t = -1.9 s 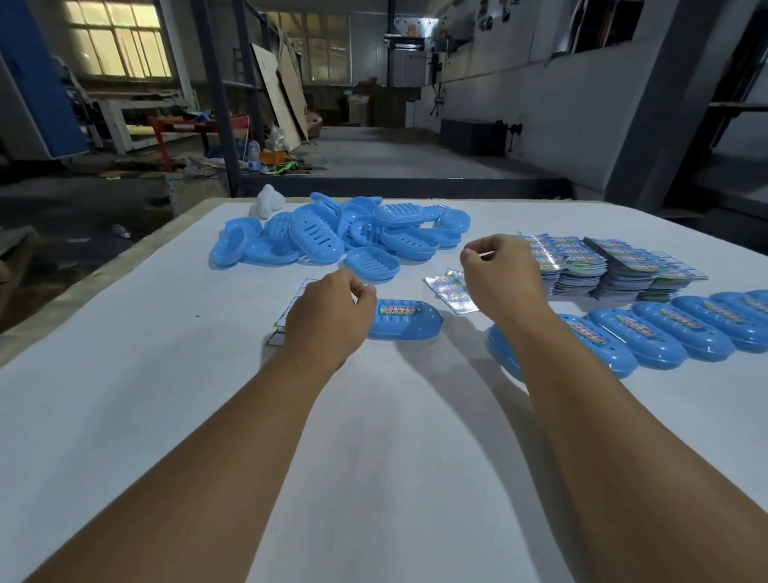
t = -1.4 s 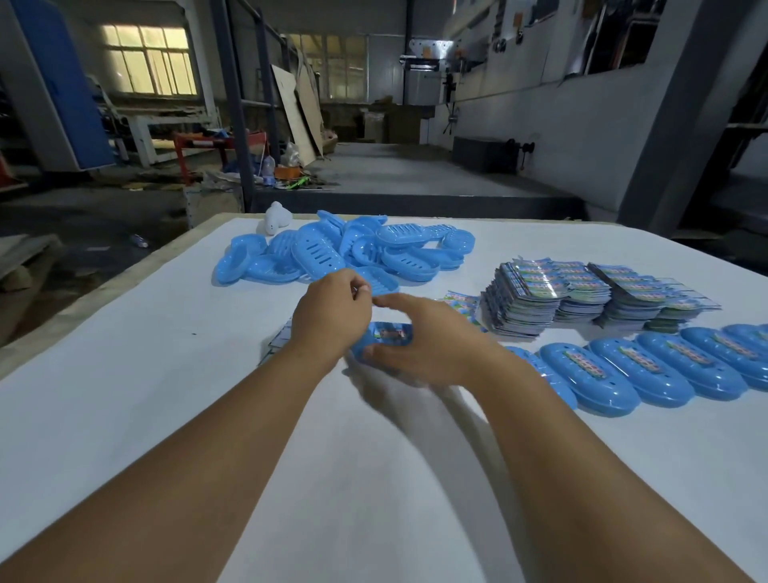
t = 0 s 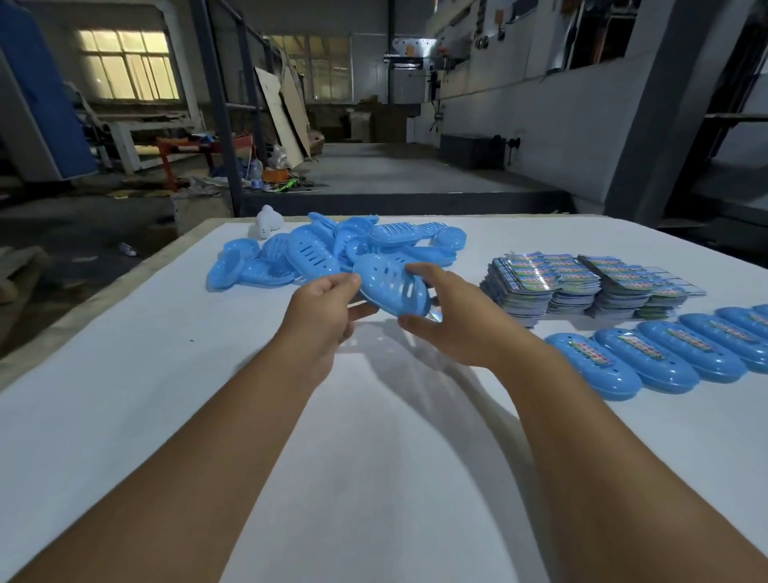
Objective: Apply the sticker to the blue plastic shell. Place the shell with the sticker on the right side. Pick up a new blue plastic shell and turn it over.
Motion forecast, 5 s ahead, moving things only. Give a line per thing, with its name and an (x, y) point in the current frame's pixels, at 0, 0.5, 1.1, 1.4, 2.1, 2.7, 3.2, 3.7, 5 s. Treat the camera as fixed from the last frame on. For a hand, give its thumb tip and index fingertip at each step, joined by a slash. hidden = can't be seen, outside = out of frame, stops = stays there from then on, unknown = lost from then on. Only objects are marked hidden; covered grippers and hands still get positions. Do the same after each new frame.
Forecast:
blue plastic shell: (391, 285) (389, 344) (384, 349) (375, 354) stops
sticker sheet: (448, 307) (448, 307) (436, 310) (393, 294) (389, 311) (388, 321) (396, 321) (399, 339) (312, 334)
small colorful sticker: hidden hidden hidden hidden (386, 278) (380, 288) (387, 286) (383, 299) (400, 287)
left hand: (353, 278)/(363, 280) (392, 355)/(385, 319) (391, 355)/(386, 319) (373, 288)/(370, 325) (370, 292)/(375, 303) (365, 291)/(371, 276) (364, 292)/(361, 273) (374, 301)/(371, 285) (298, 311)/(302, 301)
right hand: (398, 319)/(408, 265) (406, 369)/(401, 324) (450, 324)/(469, 327) (427, 293)/(437, 311) (400, 275)/(410, 260) (386, 292)/(395, 263) (393, 288)/(405, 264) (385, 299)/(390, 319) (422, 283)/(426, 305)

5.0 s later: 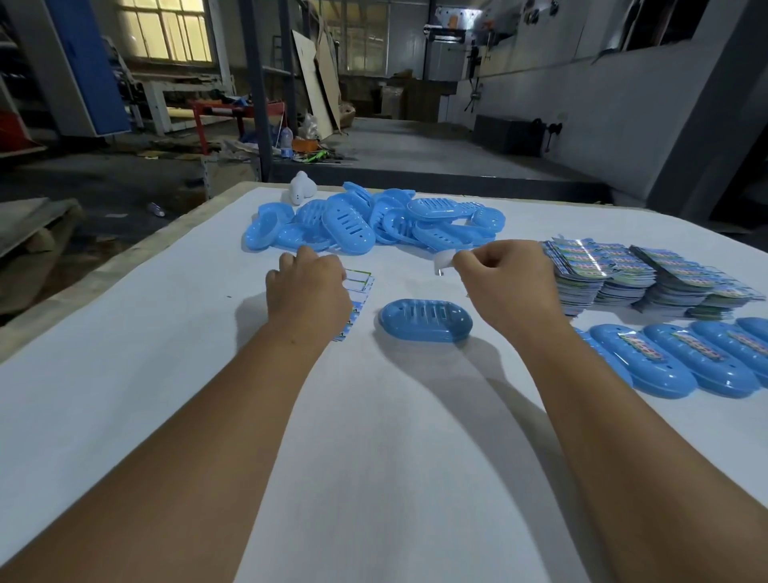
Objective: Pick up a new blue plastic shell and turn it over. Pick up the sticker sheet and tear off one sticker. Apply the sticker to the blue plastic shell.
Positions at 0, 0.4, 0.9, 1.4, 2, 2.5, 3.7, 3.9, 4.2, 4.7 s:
blue plastic shell: (425, 320) (425, 320) (425, 320) (425, 320) (425, 320) (425, 320) (547, 366) (565, 368) (565, 368) hidden
sticker sheet: (350, 301) (322, 297) stops
small colorful sticker: (445, 260) (432, 268) (433, 269) (432, 275) (427, 308) (430, 310) hidden hidden hidden hidden
left hand: (335, 277)/(339, 267) (427, 260)/(432, 276) (425, 260)/(422, 272) (424, 260)/(420, 280) (410, 303)/(399, 315) (420, 297)/(395, 300) (377, 273)/(363, 292) (376, 273)/(364, 291) (372, 276)/(358, 288) (350, 258)/(336, 255)
right hand: (469, 257)/(469, 281) (443, 260)/(448, 281) (451, 258)/(454, 280) (441, 268)/(455, 292) (433, 303)/(451, 318) (434, 306)/(453, 325) (508, 343)/(515, 332) (543, 322)/(519, 312) (494, 319)/(470, 295) (443, 314)/(434, 296)

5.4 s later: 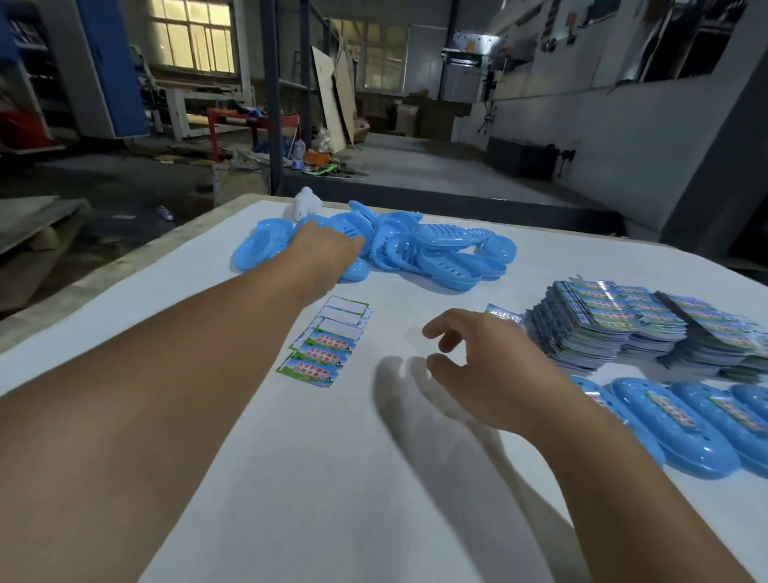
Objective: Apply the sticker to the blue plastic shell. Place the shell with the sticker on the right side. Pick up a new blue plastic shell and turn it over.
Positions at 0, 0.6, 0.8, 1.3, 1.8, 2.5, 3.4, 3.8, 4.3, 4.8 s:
blue plastic shell: (344, 255) (420, 337) (413, 360) (400, 363) (398, 364) (403, 378) stops
sticker sheet: (326, 341) (326, 341) (326, 341) (330, 339) (315, 332) (411, 335) (401, 355) (401, 359) (341, 349) (279, 364)
small colorful sticker: (329, 340) (329, 341) (329, 341) (329, 341) (319, 318) (415, 310) (408, 323) (411, 330) (453, 318) (430, 323)
small colorful sticker: (319, 356) hidden hidden hidden (312, 342) (414, 337) hidden hidden (354, 343) hidden
left hand: (324, 271)/(345, 251) (408, 323)/(423, 312) (412, 378)/(422, 347) (346, 360)/(315, 312) (312, 318)/(302, 311) (380, 300)/(388, 315) (399, 320)/(405, 332) (402, 326)/(405, 339) (338, 300)/(327, 325) (352, 307)/(346, 318)
right hand: (431, 349)/(423, 327) (441, 311)/(442, 292) (427, 350)/(419, 343) (430, 356)/(424, 339) (429, 356)/(425, 338) (441, 295)/(441, 275) (408, 312)/(407, 333) (427, 322)/(423, 345) (476, 312)/(470, 338) (455, 316)/(460, 339)

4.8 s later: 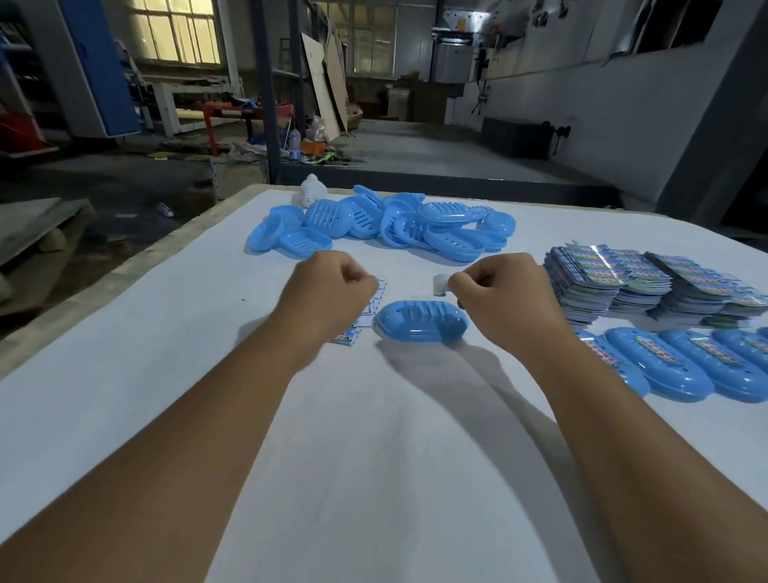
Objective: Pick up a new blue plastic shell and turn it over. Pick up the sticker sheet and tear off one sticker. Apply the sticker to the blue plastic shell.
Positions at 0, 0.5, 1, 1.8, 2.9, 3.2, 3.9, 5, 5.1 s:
blue plastic shell: (420, 321) (420, 321) (420, 321) (420, 321) (420, 321) (420, 321) (493, 355) hidden hidden
small colorful sticker: (442, 285) (432, 290) (428, 282) (431, 289) (427, 309) (425, 309) hidden hidden hidden
left hand: (371, 276)/(366, 286) (427, 282)/(432, 292) (415, 264)/(416, 282) (411, 282)/(407, 292) (414, 301)/(397, 305) (419, 290)/(392, 294) (382, 277)/(367, 312) (308, 260)/(311, 235) (309, 268)/(308, 243)
right hand: (464, 278)/(468, 299) (441, 281)/(444, 299) (444, 278)/(448, 298) (456, 281)/(470, 306) (435, 306)/(452, 326) (429, 303)/(457, 321) (458, 342)/(484, 338) (486, 330)/(463, 304) (482, 329)/(462, 304)

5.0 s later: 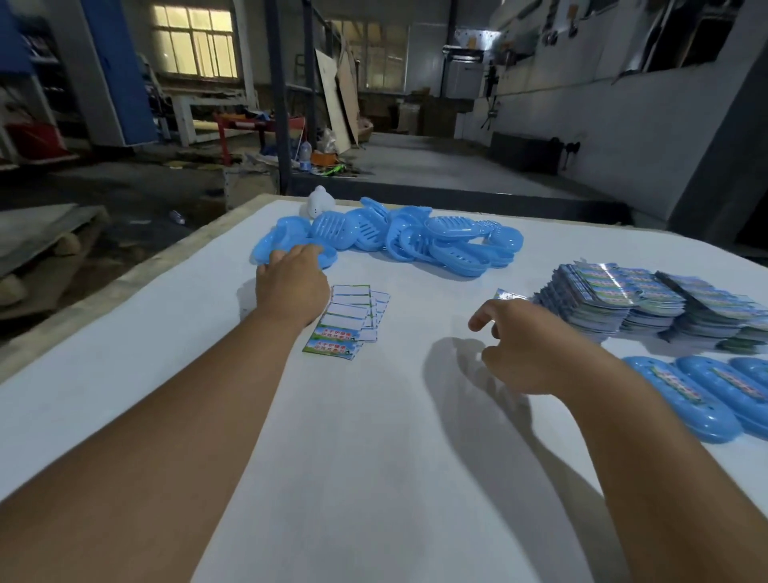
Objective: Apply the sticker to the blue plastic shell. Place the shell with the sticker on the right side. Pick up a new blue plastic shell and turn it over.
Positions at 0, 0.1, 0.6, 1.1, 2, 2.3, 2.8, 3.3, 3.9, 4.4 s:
blue plastic shell: (310, 252) (309, 252) (338, 238) (439, 287) (430, 334) stops
sticker sheet: (340, 321) (340, 321) (340, 321) (348, 314) (361, 304) (418, 297) (437, 292) (431, 294) (422, 300) (438, 296)
small colorful sticker: (335, 334) (335, 334) (335, 334) (346, 325) (367, 307) (417, 306) (436, 299) (429, 304) (429, 310) (435, 312)
left hand: (313, 271)/(317, 246) (314, 279)/(314, 254) (334, 240)/(331, 247) (392, 269)/(406, 282) (373, 281)/(350, 289) (418, 277)/(415, 272) (414, 300)/(412, 271) (425, 299)/(420, 271) (430, 306)/(423, 282) (424, 299)/(418, 282)
right hand: (492, 348)/(469, 321) (488, 347)/(467, 321) (463, 330)/(459, 300) (435, 313)/(449, 265) (437, 319)/(445, 287) (428, 303)/(428, 282) (443, 294)/(448, 270) (426, 299)/(429, 321) (435, 311)/(431, 331) (450, 306)/(452, 328)

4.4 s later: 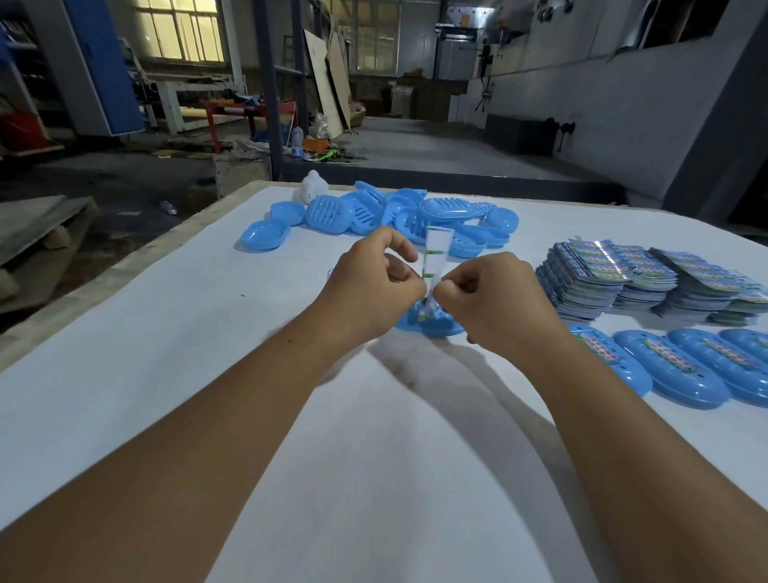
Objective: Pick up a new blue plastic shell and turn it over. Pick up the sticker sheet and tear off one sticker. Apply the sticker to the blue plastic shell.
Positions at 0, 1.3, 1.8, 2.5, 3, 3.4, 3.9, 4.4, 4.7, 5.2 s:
blue plastic shell: (430, 317) (430, 317) (430, 317) (430, 317) (430, 317) (430, 317) (430, 317) (430, 317) (444, 328) (573, 373)
sticker sheet: (433, 273) (333, 282) (333, 282) (333, 282) (333, 282) (333, 282) (333, 282) hidden hidden hidden
small colorful sticker: (431, 292) (438, 279) (428, 277) (432, 286) (435, 301) (432, 303) (434, 303) (428, 302) (446, 315) hidden
left hand: (419, 279)/(414, 261) (433, 281)/(437, 294) (423, 281)/(416, 292) (416, 278)/(407, 299) (423, 291)/(406, 306) (419, 293)/(398, 303) (424, 293)/(397, 291) (382, 252)/(369, 281) (385, 255)/(373, 276) (376, 255)/(366, 276)
right hand: (446, 285)/(447, 307) (446, 281)/(448, 305) (449, 282)/(428, 294) (447, 279)/(454, 305) (448, 298)/(460, 315) (442, 297)/(460, 312) (437, 298)/(468, 310) (441, 277)/(433, 267) (414, 326)/(422, 280) (534, 349)/(541, 342)

